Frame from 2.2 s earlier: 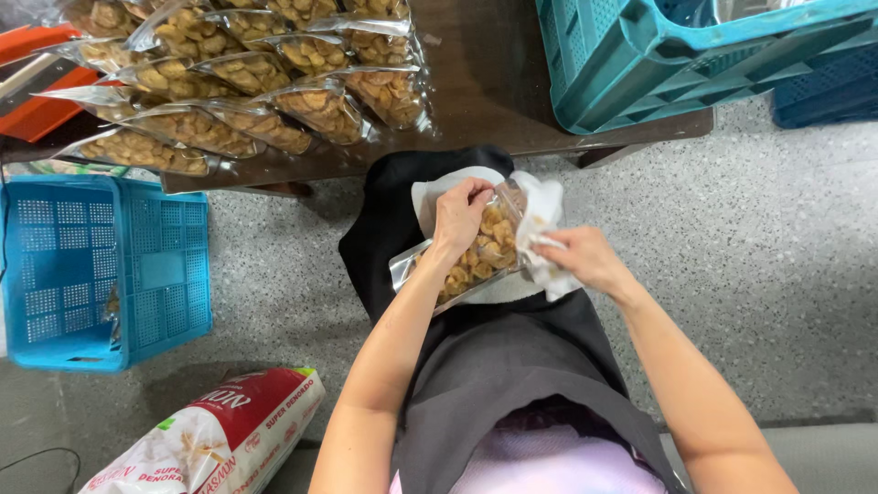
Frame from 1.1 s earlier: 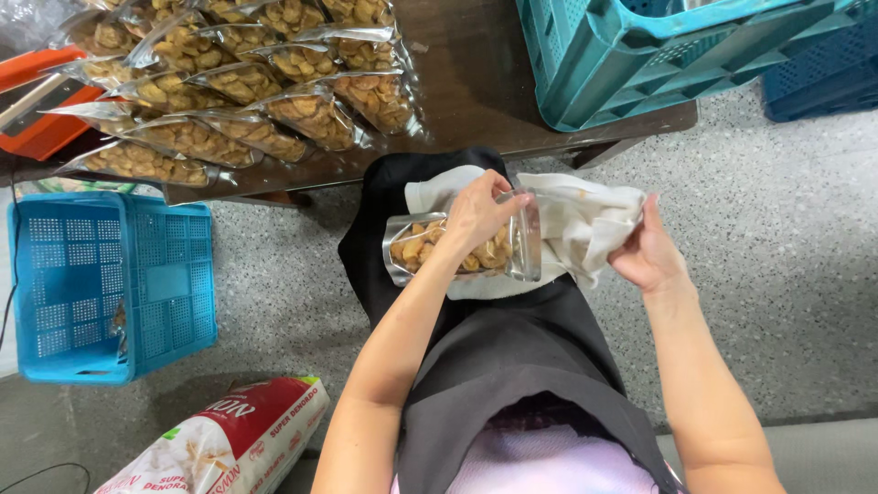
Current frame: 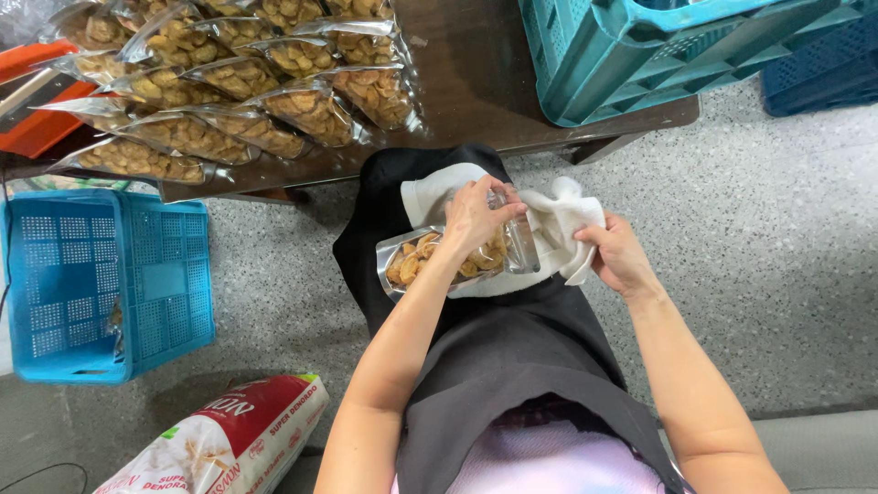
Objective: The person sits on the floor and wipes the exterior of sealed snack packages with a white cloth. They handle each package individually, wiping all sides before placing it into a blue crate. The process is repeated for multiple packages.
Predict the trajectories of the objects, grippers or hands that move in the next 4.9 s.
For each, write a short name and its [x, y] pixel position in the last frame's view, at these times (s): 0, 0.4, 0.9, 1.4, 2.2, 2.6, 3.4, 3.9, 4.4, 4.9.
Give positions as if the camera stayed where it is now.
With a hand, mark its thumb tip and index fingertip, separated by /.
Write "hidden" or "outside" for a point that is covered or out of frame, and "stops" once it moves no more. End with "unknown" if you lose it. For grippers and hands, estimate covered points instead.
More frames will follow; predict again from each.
white cloth: [556, 231] [540, 234] [537, 237] [525, 227] [526, 229] [525, 229] [502, 228] [511, 229] [521, 223] [517, 247]
clear and silver snack pouch: [457, 252] [445, 255] [444, 256] [444, 257] [443, 260] [443, 260] [445, 264] [453, 268] [453, 263] [420, 210]
left hand: [525, 208]/[505, 194] [493, 201]/[473, 186] [492, 198]/[471, 190] [499, 207]/[468, 188] [505, 212]/[470, 189] [499, 213]/[472, 189] [466, 198]/[465, 191] [475, 197]/[474, 195] [476, 198]/[475, 200] [407, 182]/[405, 174]
right hand: [581, 233]/[571, 217] [562, 228]/[549, 208] [549, 225]/[539, 214] [512, 216]/[507, 201] [512, 216]/[506, 202] [510, 218]/[510, 197] [481, 215]/[489, 205] [481, 211]/[479, 205] [514, 258]/[518, 246] [495, 344]/[506, 325]

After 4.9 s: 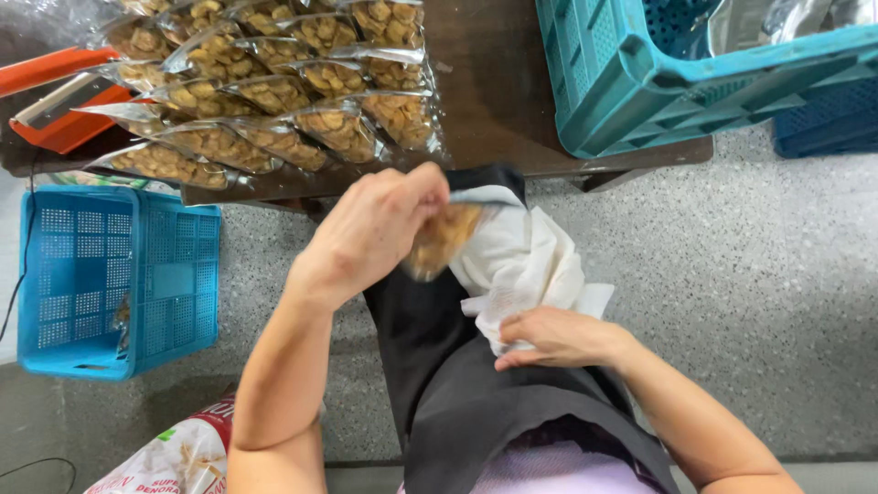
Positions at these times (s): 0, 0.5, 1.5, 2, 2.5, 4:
white cloth: [524, 268] [530, 290] [530, 290] [530, 290] [510, 267] [506, 253]
clear and silver snack pouch: [442, 233] outside hidden hidden hidden hidden
clear and silver snack pouch: hidden hidden hidden [501, 107] [432, 232] [456, 256]
left hand: [432, 206]/[430, 198] outside outside [441, 193]/[438, 123] [383, 250]/[395, 227] [414, 268]/[427, 255]
right hand: [502, 366]/[513, 347] [621, 265]/[593, 236] unknown

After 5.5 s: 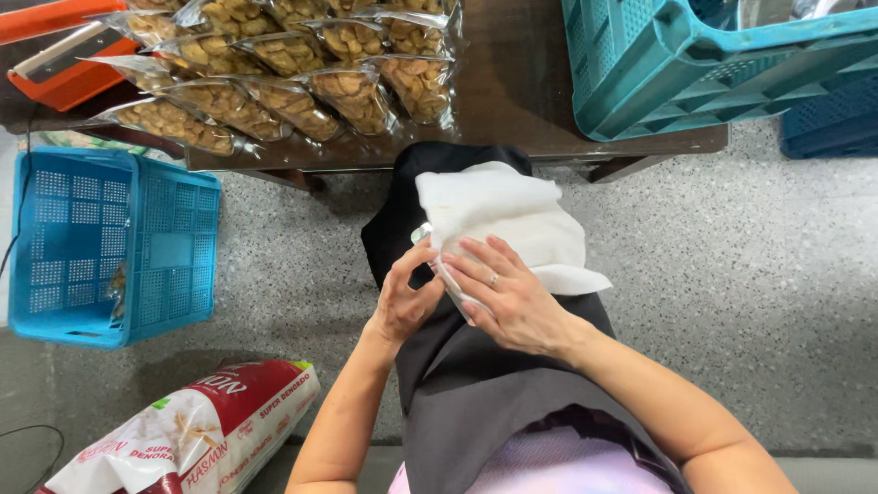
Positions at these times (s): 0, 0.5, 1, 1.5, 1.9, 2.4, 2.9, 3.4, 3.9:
white cloth: [505, 231] [613, 222] [527, 214] [563, 206] [538, 219] [546, 241] [549, 242] [579, 230] [568, 236]
clear and silver snack pouch: [436, 247] [469, 256] [477, 262] [496, 267] [496, 260] [480, 248] stops
left hand: [446, 272]/[446, 275] [444, 267]/[440, 268] [442, 277]/[443, 281] [536, 226]/[552, 220] [516, 201]/[516, 192] [499, 190]/[497, 186] [500, 191]/[498, 188] [538, 196]/[511, 186] [531, 199]/[508, 181]
right hand: [480, 307]/[462, 272] [665, 250]/[627, 210] [539, 232]/[529, 218] [590, 255]/[579, 255] [542, 223]/[542, 223] [546, 246]/[545, 244] [555, 252]/[552, 252] [648, 201]/[631, 189] [580, 214]/[580, 198]

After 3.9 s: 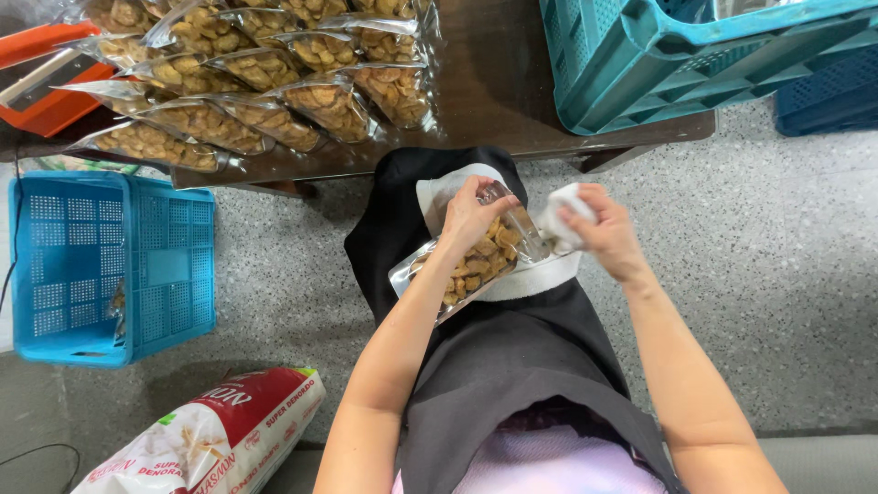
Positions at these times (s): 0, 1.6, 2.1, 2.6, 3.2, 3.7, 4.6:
white cloth: [556, 233] [543, 235] [509, 252] [529, 236] [529, 236] [529, 236] [602, 213]
clear and silver snack pouch: [469, 258] [472, 276] [470, 54] outside outside hidden hidden
clear and silver snack pouch: hidden hidden hidden hidden outside outside [453, 217]
left hand: [513, 200]/[490, 182] [516, 234]/[516, 215] [408, 3]/outside outside outside outside [401, 231]/[422, 218]
right hand: [561, 213]/[561, 197] [536, 274]/[540, 264] [525, 315]/[511, 287] outside outside outside [677, 218]/[663, 197]

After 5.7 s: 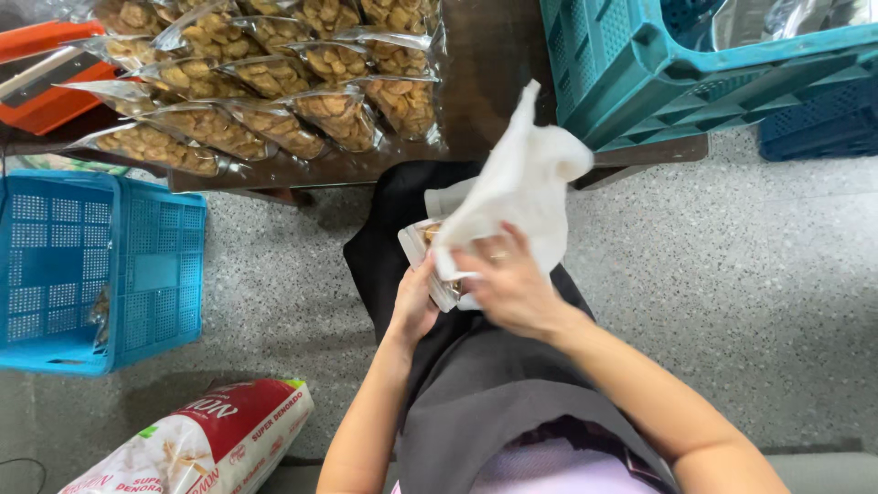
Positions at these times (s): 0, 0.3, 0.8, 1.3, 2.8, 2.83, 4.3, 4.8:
white cloth: [514, 199] [519, 209] [628, 221] [515, 215] [637, 252] [625, 251] [541, 245] [594, 242]
clear and silver snack pouch: [439, 258] [461, 246] [486, 240] [458, 266] [478, 274] stops
left hand: [429, 253]/[446, 244] [426, 255]/[442, 248] [444, 275]/[461, 263] [429, 290]/[435, 291] [531, 267]/[554, 254] [535, 261]/[559, 245] [499, 207]/[500, 201] [532, 219]/[506, 206]
right hand: [488, 276]/[472, 244] [507, 214]/[506, 208] [705, 227]/[667, 204] [517, 206]/[510, 186] [708, 237]/[671, 210] [712, 238]/[675, 210] [530, 249]/[546, 265] [663, 233]/[638, 220]

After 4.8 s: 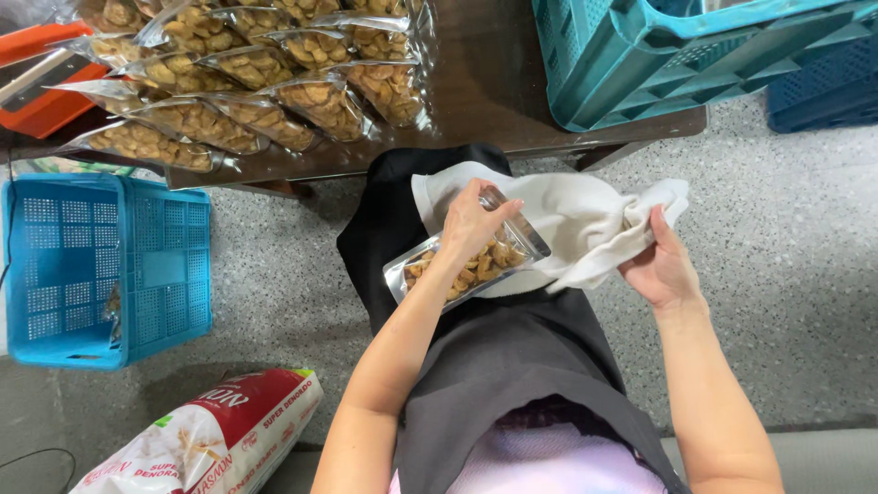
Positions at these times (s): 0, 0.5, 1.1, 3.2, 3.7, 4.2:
white cloth: [583, 226] [535, 209] [516, 205] [524, 239] stops
clear and silver snack pouch: [466, 258] [462, 263] [472, 268] outside outside hidden
left hand: [519, 205]/[494, 193] [508, 211]/[495, 181] [494, 202]/[495, 198] outside outside outside
right hand: [652, 214]/[628, 202] [524, 237]/[528, 210] [508, 211]/[504, 202] outside unknown

